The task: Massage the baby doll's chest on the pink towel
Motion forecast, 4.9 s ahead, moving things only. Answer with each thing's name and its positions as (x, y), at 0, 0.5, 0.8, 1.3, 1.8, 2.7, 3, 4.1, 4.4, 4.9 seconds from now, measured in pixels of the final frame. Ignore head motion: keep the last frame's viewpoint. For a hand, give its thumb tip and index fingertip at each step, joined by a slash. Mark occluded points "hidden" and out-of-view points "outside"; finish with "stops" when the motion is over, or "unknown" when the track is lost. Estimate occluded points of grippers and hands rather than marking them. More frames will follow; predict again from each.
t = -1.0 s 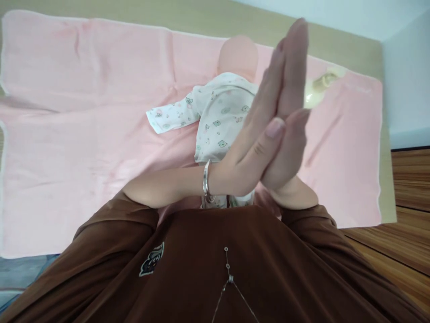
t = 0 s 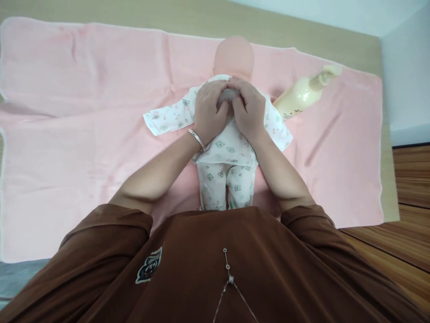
left hand: (223, 102)/(232, 85) (222, 101)/(224, 86) (215, 99)/(222, 88) (217, 97)/(222, 87) (216, 97)/(222, 86) (232, 108)/(233, 86) (226, 95)/(224, 82) (227, 102)/(227, 84) (227, 104)/(225, 83) (224, 96)/(225, 82)
right hand: (241, 98)/(227, 83) (243, 100)/(240, 85) (221, 126)/(218, 99) (224, 118)/(230, 90) (230, 105)/(234, 80) (234, 109)/(243, 87) (226, 117)/(231, 91) (236, 110)/(245, 86) (235, 115)/(241, 88) (231, 121)/(238, 91)

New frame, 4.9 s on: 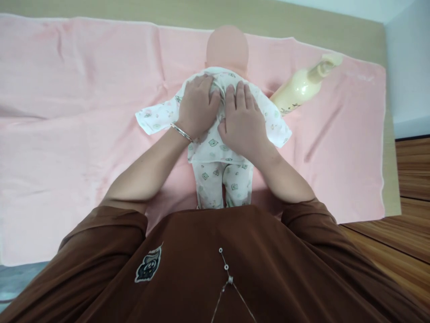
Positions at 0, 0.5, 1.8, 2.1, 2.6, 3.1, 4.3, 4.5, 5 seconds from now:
left hand: (217, 91)/(218, 77) (218, 93)/(223, 81) (222, 102)/(228, 91) (213, 91)/(216, 83) (225, 98)/(232, 93) (225, 106)/(231, 87) (221, 88)/(225, 91) (226, 97)/(226, 84) (223, 88)/(224, 93)
right hand: (226, 118)/(232, 86) (226, 108)/(236, 81) (229, 92)/(237, 86) (219, 114)/(227, 88) (231, 96)/(237, 75) (236, 89)/(238, 91) (226, 109)/(234, 82) (230, 100)/(237, 79) (225, 109)/(232, 85)

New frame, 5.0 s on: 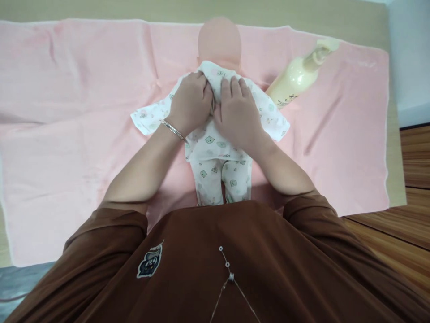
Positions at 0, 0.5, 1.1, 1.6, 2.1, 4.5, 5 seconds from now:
left hand: (216, 82)/(219, 88) (209, 84)/(204, 80) (202, 81)/(200, 80) (203, 85)/(206, 79) (202, 84)/(208, 80) (268, 72)/(280, 55) outside/(318, 56)
right hand: (220, 104)/(225, 79) (223, 90)/(231, 81) (220, 99)/(221, 62) (215, 108)/(210, 81) (213, 111)/(205, 80) (358, 10)/outside (321, 3)/(288, 42)

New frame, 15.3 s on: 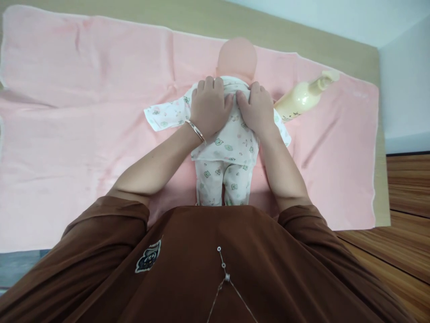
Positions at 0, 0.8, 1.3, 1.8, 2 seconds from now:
left hand: (232, 96)/(228, 91) (229, 92)/(226, 88) (225, 93)/(230, 92) (234, 113)/(240, 90) (227, 100)/(233, 91)
right hand: (239, 91)/(247, 93) (234, 105)/(238, 89) (231, 110)/(239, 90) (237, 96)/(240, 87) (233, 106)/(242, 89)

